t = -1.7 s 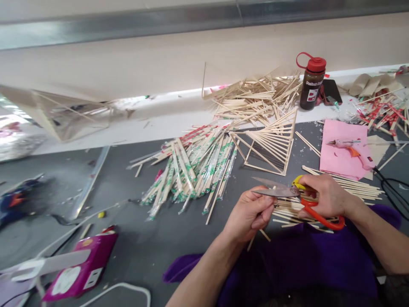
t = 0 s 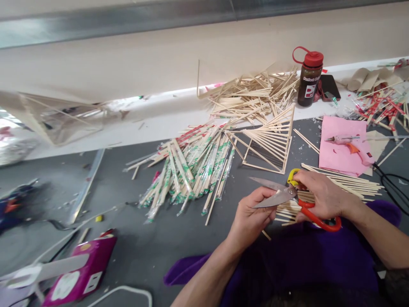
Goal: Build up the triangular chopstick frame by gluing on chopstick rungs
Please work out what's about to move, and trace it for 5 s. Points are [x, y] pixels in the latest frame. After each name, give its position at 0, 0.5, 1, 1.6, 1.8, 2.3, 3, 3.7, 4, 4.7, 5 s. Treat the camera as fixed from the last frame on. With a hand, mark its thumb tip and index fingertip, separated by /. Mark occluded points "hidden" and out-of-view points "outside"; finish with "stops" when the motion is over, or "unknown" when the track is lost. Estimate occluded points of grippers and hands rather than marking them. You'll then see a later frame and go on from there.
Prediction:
scissors with red and yellow handles: [293, 194] [295, 197] [293, 189] [293, 189] [292, 190] [293, 188] stops
bare wooden chopstick: [265, 209] [264, 225] [264, 201] [264, 205] [263, 206] [263, 210] [263, 212] [263, 214] [262, 215] [261, 214] [258, 226]
left hand: [282, 201]/[278, 203] [281, 207]/[276, 207] [276, 194]/[270, 197] [278, 197]/[274, 206] [279, 197]/[274, 205] [280, 197]/[275, 204] [283, 205]/[279, 203] [283, 206]/[278, 208] [283, 206]/[278, 208] [278, 206]/[279, 206] [272, 205]/[278, 206]
right hand: [294, 222]/[293, 189] [296, 230]/[296, 195] [292, 212]/[293, 186] [292, 218]/[292, 188] [294, 218]/[293, 189] [296, 212]/[294, 187] [295, 206]/[295, 183] [293, 209]/[290, 183] [293, 211]/[290, 183] [294, 206]/[293, 181] [294, 212]/[291, 181]

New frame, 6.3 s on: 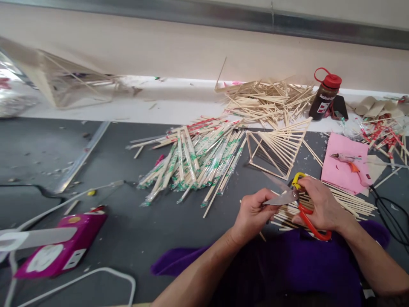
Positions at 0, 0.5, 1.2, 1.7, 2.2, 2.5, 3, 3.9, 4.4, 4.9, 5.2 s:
scissors with red and yellow handles: [295, 194] [297, 199] [302, 198] [330, 167] [326, 166] [323, 166] [326, 170] stops
bare wooden chopstick: [266, 206] [267, 209] [267, 208] [264, 205] [268, 206] [265, 207] [263, 208] [269, 152] [272, 149] [271, 163] [270, 164]
left hand: [280, 205]/[279, 208] [275, 206]/[280, 209] [277, 203]/[276, 209] [277, 196]/[273, 203] [280, 199]/[277, 206] [279, 194]/[274, 201] [271, 187]/[272, 193] [248, 149]/[239, 127] [253, 144]/[249, 136] [241, 150]/[240, 146] [240, 154]/[240, 149]
right hand: [292, 217]/[296, 187] [292, 224]/[297, 193] [294, 217]/[303, 201] [320, 175]/[323, 173] [331, 175]/[333, 165] [329, 176]/[335, 172] [333, 175]/[334, 172] [295, 166]/[291, 170] [291, 169]/[287, 173] [295, 167]/[292, 169] [293, 173]/[290, 174]

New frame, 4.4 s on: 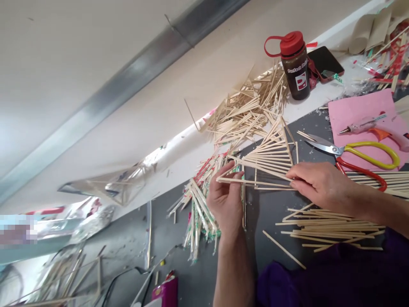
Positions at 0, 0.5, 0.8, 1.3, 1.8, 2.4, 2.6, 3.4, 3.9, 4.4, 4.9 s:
bare wooden chopstick: [261, 168] [267, 185] [266, 187] [266, 187] [265, 190] stops
left hand: [239, 174]/[232, 167] [232, 186]/[229, 182] [233, 191]/[230, 185] [240, 192]/[233, 185] [240, 194]/[231, 187] [237, 194]/[232, 190] [237, 194]/[232, 190] [236, 195]/[231, 190] [235, 192]/[229, 188] stops
right hand: [292, 182]/[291, 186] [294, 180]/[292, 183] [295, 188]/[293, 191] [299, 193]/[291, 195] [300, 197]/[293, 196] [299, 198]/[292, 197] [298, 199]/[293, 198] [297, 199]/[291, 196] [303, 197]/[299, 195] [302, 196]/[291, 184] [302, 193]/[296, 192]

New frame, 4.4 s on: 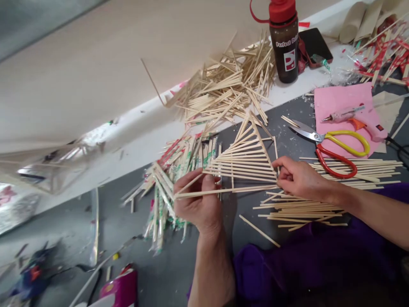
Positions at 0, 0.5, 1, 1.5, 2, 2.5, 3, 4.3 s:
right hand: [281, 182]/[271, 170] [281, 179]/[276, 179] [282, 180]/[277, 181] stops

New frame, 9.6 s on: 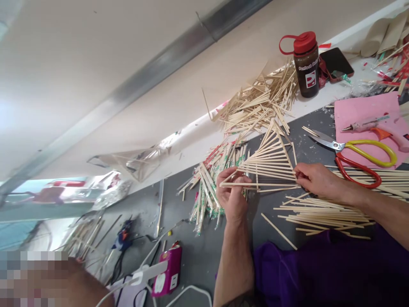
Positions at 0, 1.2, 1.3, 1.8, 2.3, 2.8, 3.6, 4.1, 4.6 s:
bare wooden chopstick: [267, 174] [265, 175] [266, 175] [266, 175] [267, 175] [268, 173] [260, 182] [264, 180] [265, 179]
left hand: [242, 177]/[236, 171] [242, 177]/[235, 169] [243, 176]/[236, 168] [242, 175]/[235, 167] [246, 175]/[235, 165] [250, 203]/[246, 200] [254, 187]/[247, 173] [255, 182]/[258, 175] [252, 177]/[259, 175]
right hand: [300, 179]/[296, 181] [299, 181]/[296, 182] [299, 181]/[296, 182] [299, 182]/[297, 183] [298, 182]/[297, 182] [299, 182]/[298, 183] [286, 180]/[287, 185] [243, 167]/[242, 162] [245, 156]/[246, 159]

